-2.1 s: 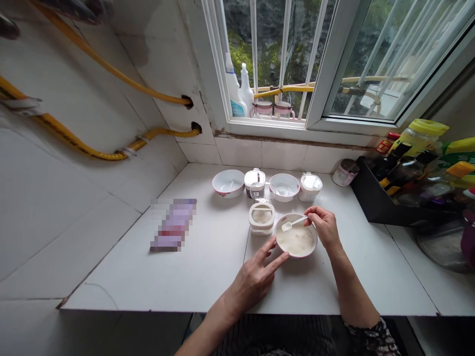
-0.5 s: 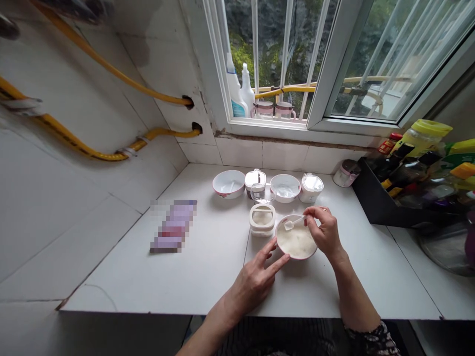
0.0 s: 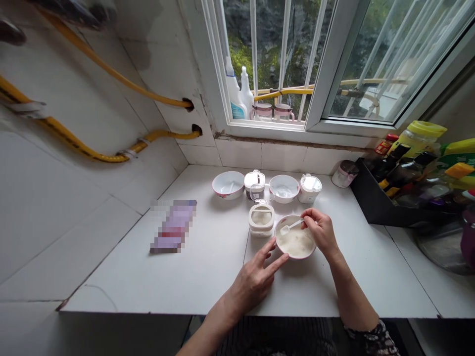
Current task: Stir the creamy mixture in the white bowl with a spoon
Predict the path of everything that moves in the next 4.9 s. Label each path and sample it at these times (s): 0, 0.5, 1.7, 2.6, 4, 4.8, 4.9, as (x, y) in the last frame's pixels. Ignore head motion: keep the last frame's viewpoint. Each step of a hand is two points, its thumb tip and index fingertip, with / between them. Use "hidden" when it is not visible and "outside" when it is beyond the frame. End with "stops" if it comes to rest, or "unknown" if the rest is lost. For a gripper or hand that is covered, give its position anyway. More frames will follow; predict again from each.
small white plastic spoon: (292, 225) (289, 215) (293, 227) (296, 224) stops
right hand: (305, 217)/(302, 220) (303, 209)/(300, 210) (303, 219)/(297, 224) (311, 216)/(307, 216) (304, 214)/(298, 219) (311, 214)/(307, 217) (310, 215)/(306, 217)

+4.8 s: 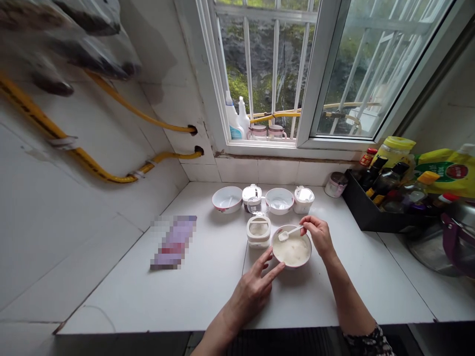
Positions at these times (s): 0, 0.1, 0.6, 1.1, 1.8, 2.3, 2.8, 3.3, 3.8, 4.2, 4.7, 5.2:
small white plastic spoon: (290, 232) (291, 233) (290, 235) (292, 233) (288, 235) (279, 220) (289, 227) (287, 237) (289, 234) (279, 219) (284, 226) (288, 239)
right hand: (303, 223)/(300, 226) (303, 224)/(300, 226) (300, 226)/(294, 230) (304, 225)/(299, 229) (299, 227)/(295, 231) (295, 217)/(291, 218) (302, 220)/(297, 222) (297, 227)/(293, 231) (302, 224)/(299, 226) (293, 215)/(290, 216) (299, 220)/(295, 221) (297, 229)/(292, 233)

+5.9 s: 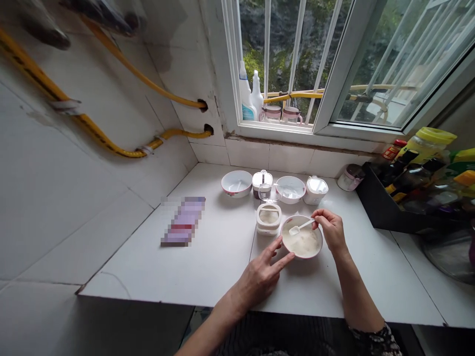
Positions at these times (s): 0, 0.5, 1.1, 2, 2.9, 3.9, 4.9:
small white plastic spoon: (302, 226) (302, 222) (278, 217) (307, 228) (285, 211) (300, 225) (299, 229)
left hand: (272, 266)/(295, 254) (271, 265)/(294, 255) (273, 266)/(295, 254) (282, 267)/(297, 254) (273, 266)/(294, 254) stops
right hand: (316, 217)/(312, 219) (317, 215)/(314, 216) (293, 218)/(285, 220) (318, 216)/(317, 219) (302, 209)/(299, 209) (315, 217)/(310, 219) (311, 221)/(308, 223)

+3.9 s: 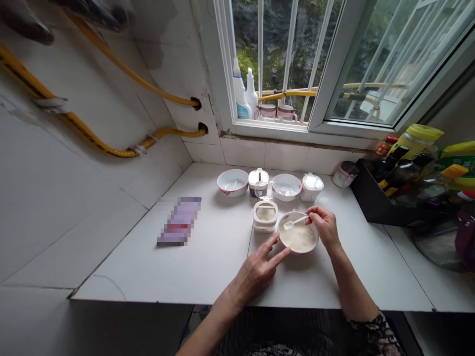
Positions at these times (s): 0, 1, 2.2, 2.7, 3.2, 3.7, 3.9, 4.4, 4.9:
small white plastic spoon: (296, 222) (296, 226) (296, 213) (292, 226) (295, 222) (274, 215) (278, 211) (295, 227) (293, 228)
right hand: (310, 213)/(306, 215) (307, 217)/(304, 219) (311, 208)/(305, 209) (303, 217)/(298, 221) (309, 213)/(305, 214) (286, 215)/(280, 217) (293, 213)/(286, 215) (305, 218)/(299, 221) (303, 219)/(298, 223)

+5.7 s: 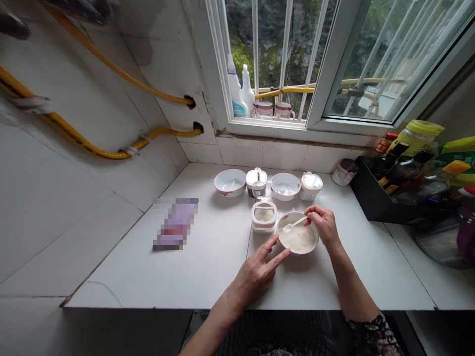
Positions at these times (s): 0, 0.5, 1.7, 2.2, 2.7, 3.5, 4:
small white plastic spoon: (295, 224) (277, 207) (294, 222) (285, 208) (295, 215) (294, 226) (295, 226)
right hand: (309, 214)/(305, 216) (292, 206)/(289, 206) (307, 213)/(303, 215) (301, 204)/(299, 205) (310, 210)/(304, 210) (303, 218)/(298, 221) (307, 216)/(303, 218)

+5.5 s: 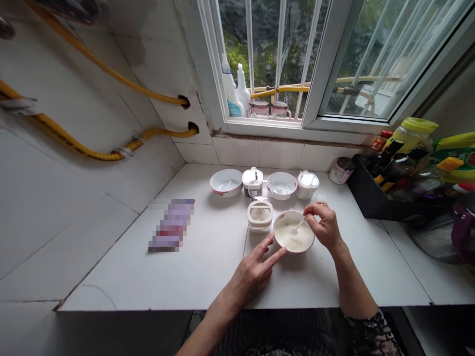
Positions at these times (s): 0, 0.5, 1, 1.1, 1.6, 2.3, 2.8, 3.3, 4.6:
small white plastic spoon: (298, 226) (295, 228) (295, 226) (295, 226) (295, 225) (270, 214) (291, 226) (293, 224) (294, 221)
right hand: (311, 214)/(306, 219) (304, 217)/(300, 221) (307, 215)/(302, 218) (307, 215)/(302, 218) (307, 215)/(302, 218) (282, 215)/(275, 218) (300, 217)/(295, 221) (306, 214)/(302, 216) (309, 213)/(305, 214)

